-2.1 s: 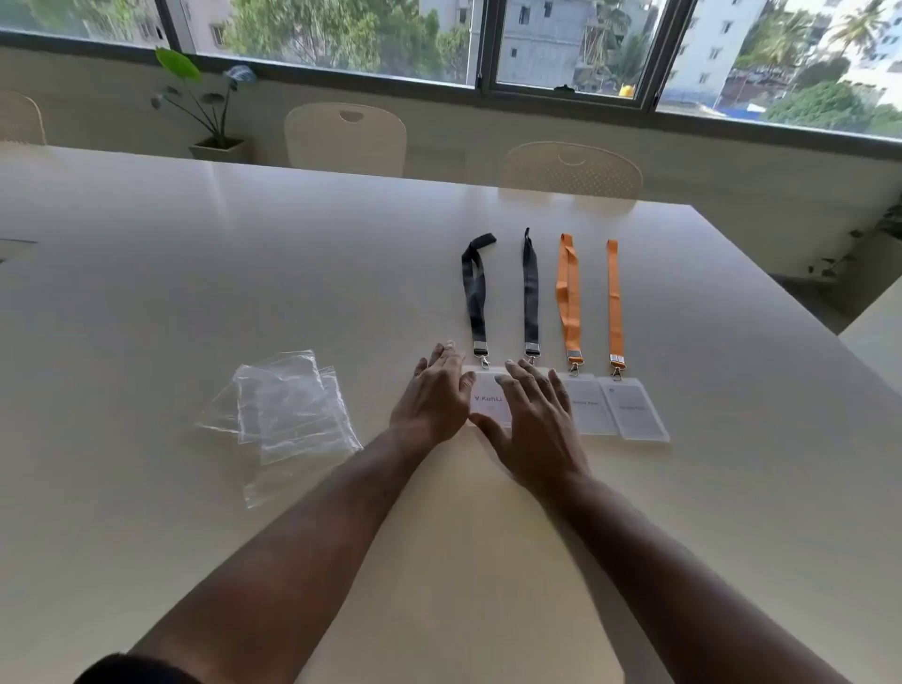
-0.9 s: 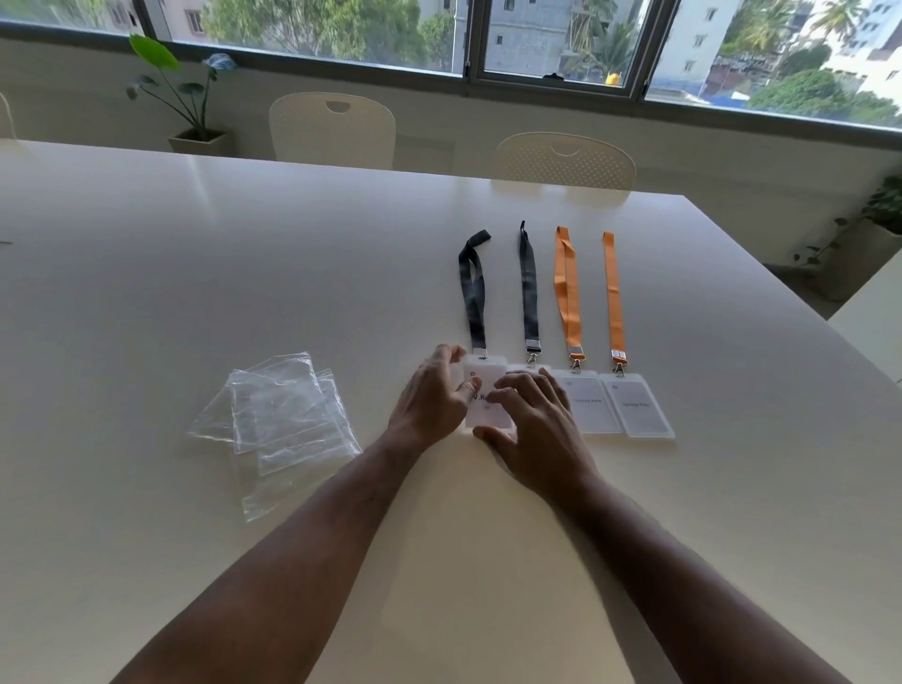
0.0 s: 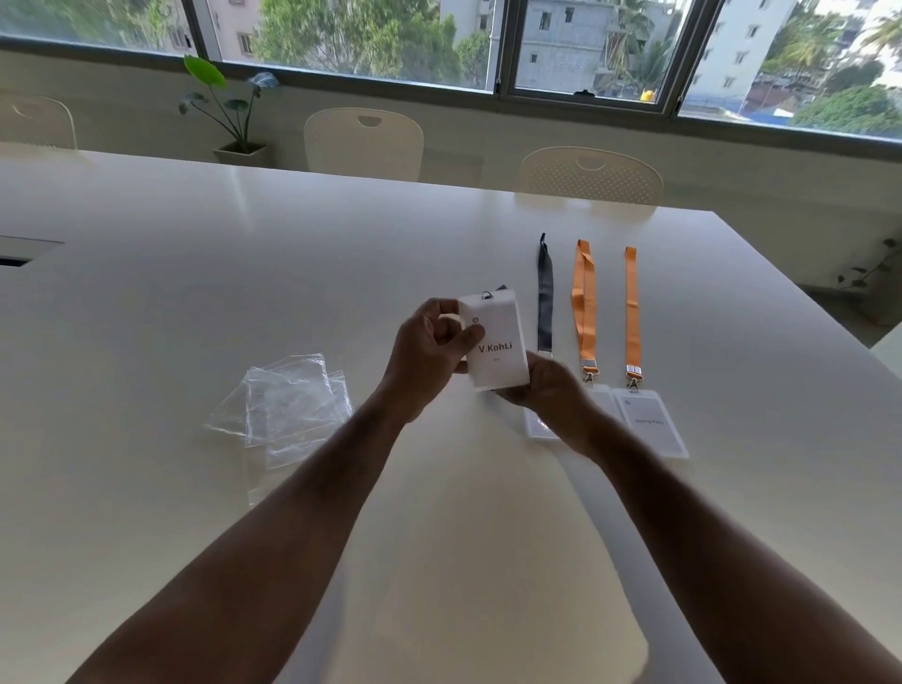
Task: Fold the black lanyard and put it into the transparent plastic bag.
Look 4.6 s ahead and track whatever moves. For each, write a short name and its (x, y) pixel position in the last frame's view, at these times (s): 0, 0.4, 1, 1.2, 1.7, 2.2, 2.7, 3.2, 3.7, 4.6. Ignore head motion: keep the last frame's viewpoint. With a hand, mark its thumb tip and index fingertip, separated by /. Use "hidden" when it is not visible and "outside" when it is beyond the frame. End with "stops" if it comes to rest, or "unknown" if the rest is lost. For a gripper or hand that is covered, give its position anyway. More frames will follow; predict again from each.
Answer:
black lanyard with badge holder: (495, 340) (488, 332) (496, 361) (501, 355) (500, 354) (501, 345) (494, 332) (478, 328) (479, 344) (464, 373)
left hand: (476, 331)/(464, 317) (468, 303)/(452, 287) (488, 324)/(478, 309) (489, 332)/(483, 315) (481, 335)/(484, 320) (482, 324)/(481, 308) (475, 311)/(468, 294) (461, 303)/(445, 287) (465, 324)/(455, 309) (338, 353)/(355, 340)
right hand: (498, 390)/(489, 365) (494, 389)/(516, 352) (508, 345)/(498, 322) (524, 323)/(503, 292) (540, 310)/(518, 280) (510, 348)/(498, 315) (491, 380)/(488, 361) (492, 407)/(512, 371) (492, 345)/(491, 334) (471, 362)/(471, 337)

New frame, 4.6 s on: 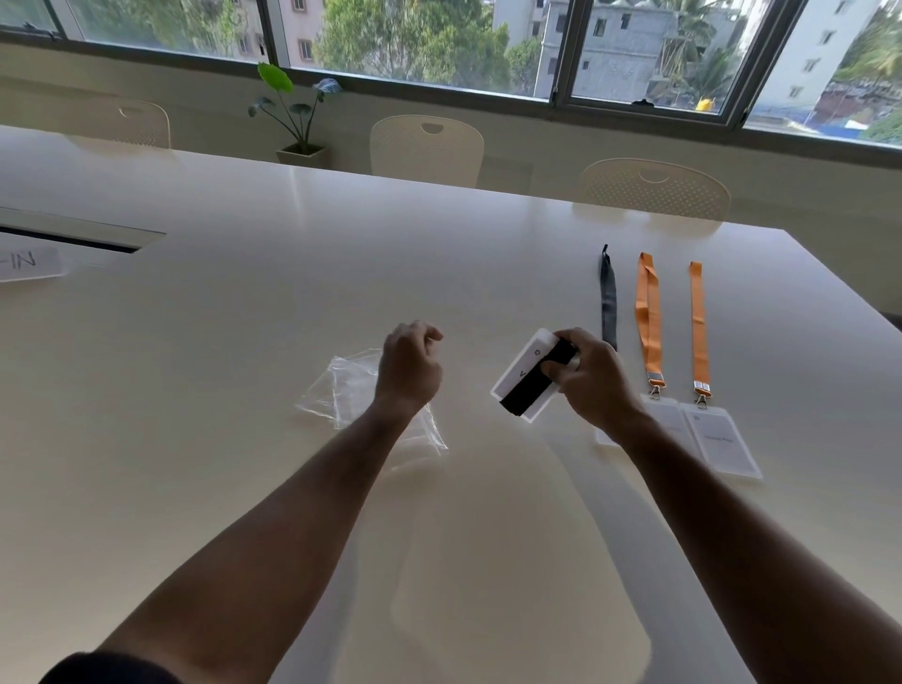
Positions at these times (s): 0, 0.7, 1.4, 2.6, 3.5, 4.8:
black lanyard with badge holder: (533, 377) (505, 358) (573, 288) (604, 345) (566, 382) (547, 381)
transparent plastic zip bag: (359, 385) (408, 365) (508, 363) (559, 385) (555, 379) (542, 379)
left hand: (417, 349)/(432, 339) (369, 348)/(359, 341) (507, 338)/(513, 336) (569, 357)/(565, 347) (555, 339)/(556, 330) (523, 360)/(520, 338)
right hand: (545, 366)/(546, 342) (528, 351)/(538, 327) (598, 295)/(615, 269) (600, 332)/(610, 301) (588, 350)/(593, 342) (576, 355)/(584, 342)

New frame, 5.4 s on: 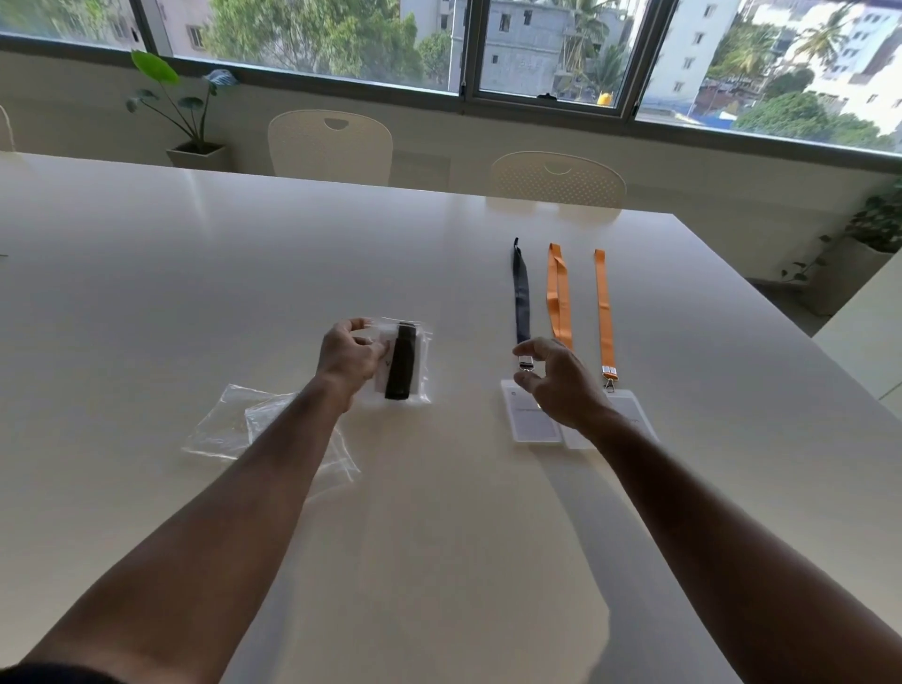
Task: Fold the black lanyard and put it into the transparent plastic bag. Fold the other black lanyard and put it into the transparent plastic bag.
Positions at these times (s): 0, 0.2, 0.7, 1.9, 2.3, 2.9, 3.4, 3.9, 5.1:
black lanyard with badge holder: (402, 361) (394, 357) (389, 354) (379, 352) stops
black lanyard with badge holder: (523, 333) (523, 333) (523, 333) (592, 345) (611, 343) (524, 329) (509, 340) (524, 381) (518, 355)
transparent plastic zip bag: (399, 361) (392, 357) (392, 354) (372, 353) stops
left hand: (384, 344)/(367, 324) (379, 340)/(361, 323) (375, 335)/(358, 309) (522, 410)/(511, 345) (500, 384)/(501, 357) (465, 319)/(457, 298) (466, 312)/(452, 289) (472, 329)/(465, 301) (466, 332)/(463, 309)
right hand: (516, 378)/(517, 354) (528, 412)/(532, 370) (534, 436)/(532, 377) (529, 420)/(529, 355) (550, 331)/(523, 344) (501, 380)/(484, 375) (492, 381)/(490, 370) (519, 328)/(494, 314) (497, 386)/(492, 362)

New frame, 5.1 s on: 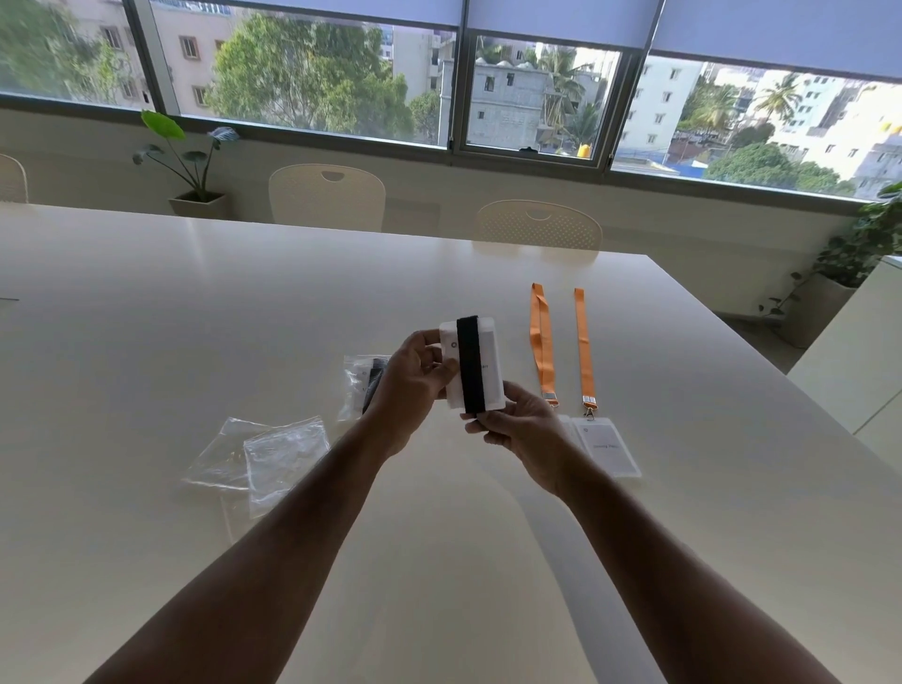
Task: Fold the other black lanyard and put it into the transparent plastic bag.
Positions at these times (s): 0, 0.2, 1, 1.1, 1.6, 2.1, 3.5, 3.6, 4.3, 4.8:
black lanyard with badge holder: (472, 367) (464, 361) (457, 372) (458, 373) (462, 399) (454, 417) (418, 431) (419, 430) (466, 381) (476, 365)
transparent plastic zip bag: (285, 460) (285, 460) (285, 460) (285, 460) (285, 460) (285, 460) (285, 460) (301, 471) (387, 445) (433, 462)
left hand: (452, 364)/(448, 343) (443, 358)/(435, 338) (443, 369)/(436, 349) (445, 371)/(438, 351) (449, 391)/(445, 367) (440, 410)/(439, 386) (284, 443)/(281, 429) (285, 436)/(284, 426) (370, 402)/(382, 396) (428, 422)/(432, 417)
right hand: (481, 413)/(476, 391) (477, 419)/(473, 402) (473, 419)/(467, 401) (472, 419)/(466, 397) (467, 390)/(467, 381) (458, 404)/(457, 368) (425, 415)/(423, 393) (426, 413)/(425, 391) (484, 367)/(491, 347) (496, 362)/(508, 347)

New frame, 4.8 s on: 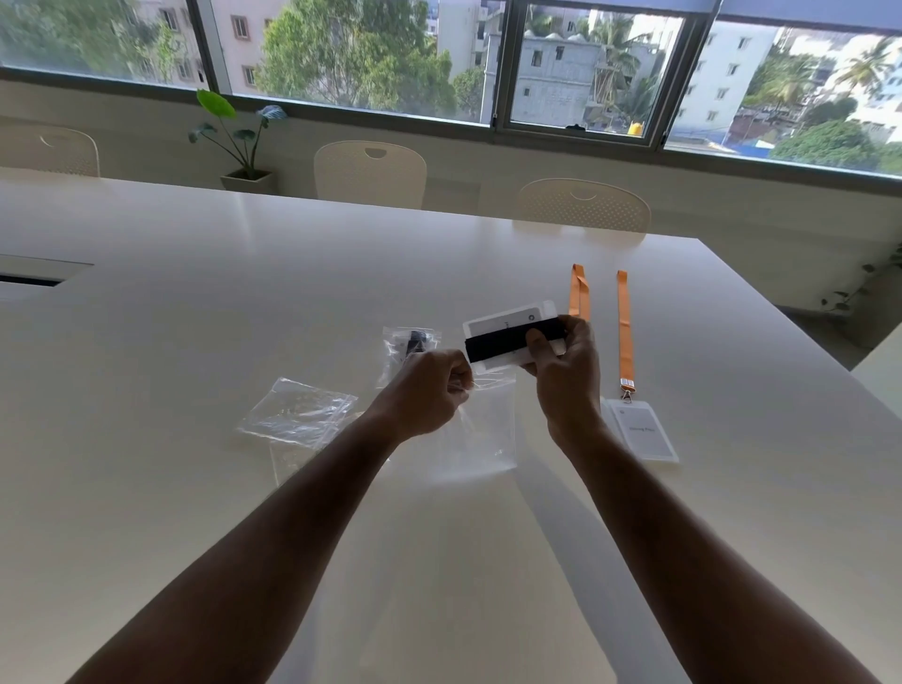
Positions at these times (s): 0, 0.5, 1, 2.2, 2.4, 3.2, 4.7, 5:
black lanyard with badge holder: (513, 338) (517, 362) (497, 382) (469, 415) (468, 416) (471, 413) (469, 353) (475, 356)
transparent plastic zip bag: (468, 426) (469, 431) (469, 421) (466, 413) (466, 414) (470, 408) (473, 349) (478, 352)
left hand: (463, 393)/(467, 387) (475, 382)/(471, 362) (487, 382)/(478, 361) (464, 365)/(471, 380) (460, 366)/(471, 379) (455, 364)/(470, 380) (469, 365)/(472, 360) (531, 399)/(529, 383)
right hand: (534, 336)/(546, 322) (537, 354)/(542, 333) (512, 367)/(513, 342) (506, 385)/(510, 388) (507, 393)/(512, 394) (513, 390)/(521, 371) (514, 384)/(531, 366) (566, 417)/(580, 382)

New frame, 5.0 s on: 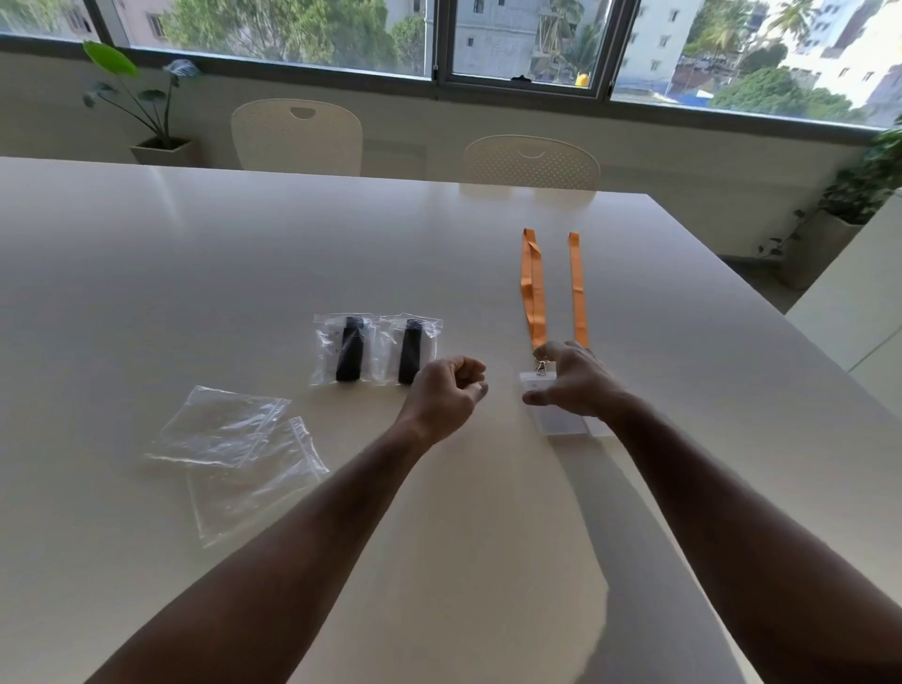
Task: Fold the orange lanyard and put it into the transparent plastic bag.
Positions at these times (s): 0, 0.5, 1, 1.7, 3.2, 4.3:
orange lanyard with badge holder: (537, 331) (537, 331) (545, 340) (526, 359) (465, 361) (486, 388)
left hand: (484, 386)/(481, 368) (527, 424)/(520, 381) (528, 432)/(520, 380) (505, 391)/(511, 387) (440, 344)/(436, 332) (457, 369)/(470, 364)
right hand: (523, 400)/(536, 359) (549, 434)/(541, 362) (538, 436)/(536, 359) (518, 380)/(517, 352) (491, 403)/(496, 359) (537, 327)/(493, 338)

